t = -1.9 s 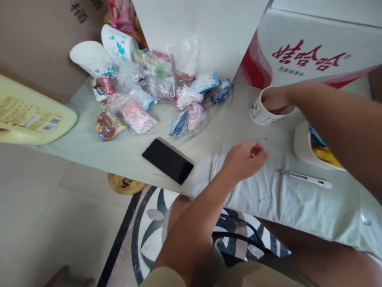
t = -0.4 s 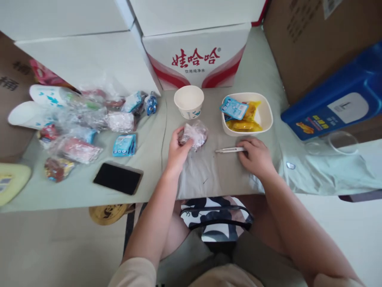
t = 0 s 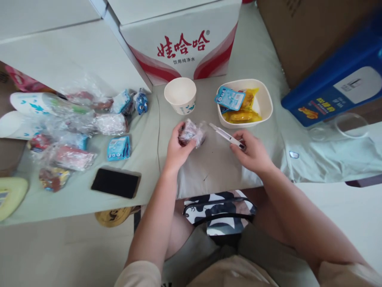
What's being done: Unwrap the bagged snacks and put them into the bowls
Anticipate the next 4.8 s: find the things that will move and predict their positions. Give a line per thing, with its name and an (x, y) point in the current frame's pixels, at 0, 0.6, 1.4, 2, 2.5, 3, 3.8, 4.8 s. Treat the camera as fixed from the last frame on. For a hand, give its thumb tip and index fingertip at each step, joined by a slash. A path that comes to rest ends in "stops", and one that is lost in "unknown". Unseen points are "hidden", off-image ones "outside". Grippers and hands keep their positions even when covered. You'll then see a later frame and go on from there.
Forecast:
clear plastic wrap: (193, 133) (196, 142) (205, 161) (209, 170) (199, 154) (207, 155) (203, 149) (194, 145)
brown snack packets: (192, 134) (196, 144) (205, 162) (208, 170) (199, 155) (205, 154) (203, 150) (203, 148)
white utility knife: (228, 136) (220, 144) (238, 147) (233, 146) (230, 141) (219, 139) stops
left hand: (197, 139)/(185, 123) (182, 134)/(189, 133) (200, 143)/(205, 148) (207, 150)/(211, 158) (186, 136)/(194, 140) (202, 149)/(204, 144) (197, 148)/(198, 140) (183, 138)/(180, 137)
right hand: (231, 145)/(230, 140) (232, 144)/(229, 145) (243, 137)/(234, 145) (238, 134)/(233, 143) (232, 140)/(232, 137) (218, 161)/(211, 148) (215, 163)/(212, 159) (218, 159)/(211, 154)

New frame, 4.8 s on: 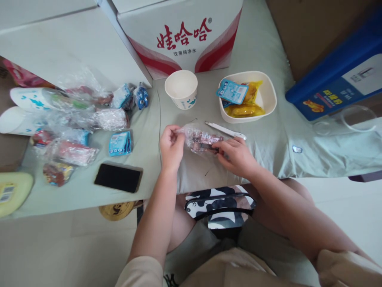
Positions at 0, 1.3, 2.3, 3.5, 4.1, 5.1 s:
brown snack packets: (205, 143) (205, 145) (205, 145) (206, 145) (211, 149) (210, 147)
left hand: (184, 133)/(181, 131) (184, 132)/(184, 135) (187, 136)/(188, 136) (194, 138)/(190, 135) (176, 129)/(173, 132) (199, 143)/(196, 149)
right hand: (219, 153)/(212, 149) (222, 148)/(218, 147) (222, 150)/(217, 147) (224, 150)/(216, 142) (231, 141)/(227, 141) (214, 152)/(213, 149)

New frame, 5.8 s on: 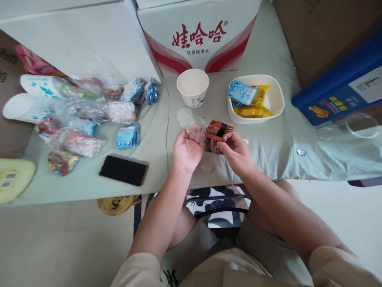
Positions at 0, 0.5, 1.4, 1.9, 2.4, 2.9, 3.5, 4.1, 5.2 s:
clear plastic wrap: (193, 128) (189, 142) (188, 146) (190, 138) (194, 142) (200, 138) stops
brown snack packets: (217, 136) (297, 90) (263, 106) (252, 98) stops
left hand: (188, 130)/(187, 131) (170, 133)/(167, 141) (173, 133)/(169, 141) (180, 128)/(175, 140) (184, 123)/(179, 133) (189, 130)/(182, 123) (179, 124)/(183, 123) (167, 118)/(175, 128) (189, 122)/(181, 125)
right hand: (216, 142)/(223, 143) (300, 95)/(311, 75) (250, 110)/(264, 103) (241, 112)/(244, 102) (216, 142)/(218, 139) (212, 142)/(210, 129) (228, 121)/(222, 113) (231, 120)/(228, 119) (222, 135)/(222, 135)

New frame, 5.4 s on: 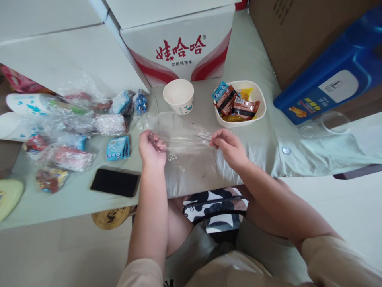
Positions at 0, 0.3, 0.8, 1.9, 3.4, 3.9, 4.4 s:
clear plastic wrap: (182, 140) (178, 146) (175, 162) (196, 153) (186, 144) (193, 149) (197, 150)
left hand: (153, 127)/(150, 137) (150, 127)/(148, 138) (154, 128)/(153, 137) (172, 128)/(166, 135) (152, 129)/(148, 128) (152, 130)/(152, 131) (175, 139)/(172, 132)
right hand: (213, 140)/(213, 140) (213, 140)/(206, 144) (199, 165)/(192, 166) (207, 139)/(207, 140) (224, 136)/(220, 131) (230, 133)/(225, 132) (235, 130)/(229, 130)

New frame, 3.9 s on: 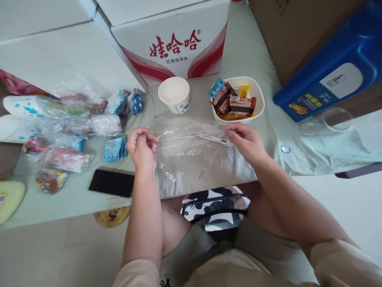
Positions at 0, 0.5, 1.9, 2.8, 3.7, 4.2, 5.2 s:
clear plastic wrap: (188, 149) (193, 151) (206, 201) (210, 157) (208, 153) (205, 165) (205, 150)
left hand: (147, 131)/(147, 132) (171, 140)/(168, 132) (195, 146)/(195, 150) (206, 147)/(201, 132) (204, 156)/(199, 165) (202, 165)/(195, 175) (202, 141)/(186, 147)
right hand: (226, 133)/(221, 132) (231, 129)/(225, 129) (196, 178)/(194, 171) (211, 137)/(213, 137) (225, 139)/(226, 119) (215, 151)/(217, 150) (228, 138)/(231, 118)

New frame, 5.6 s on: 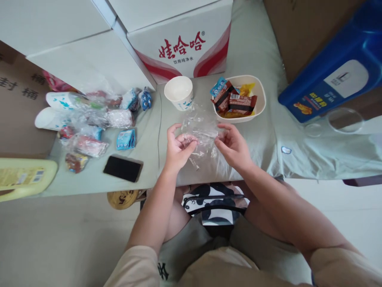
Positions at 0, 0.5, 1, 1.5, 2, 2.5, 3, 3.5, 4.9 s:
clear plastic wrap: (200, 137) (200, 131) (206, 149) (206, 142) (204, 143) (205, 139) (207, 143) (205, 141) (169, 81)
left hand: (199, 142)/(183, 128) (193, 136)/(186, 124) (199, 149)/(195, 129) (200, 139)/(199, 133) (191, 133)/(190, 132) (193, 138)/(190, 131) (210, 146)/(210, 138) (204, 143)/(203, 138) (170, 90)/(168, 86)
right hand: (213, 141)/(215, 128) (215, 140)/(214, 140) (215, 137)/(217, 140) (210, 138)/(213, 142) (216, 134)/(217, 133) (215, 136)/(222, 124) (206, 145)/(211, 145) (206, 144)/(209, 142) (198, 146)/(194, 144)

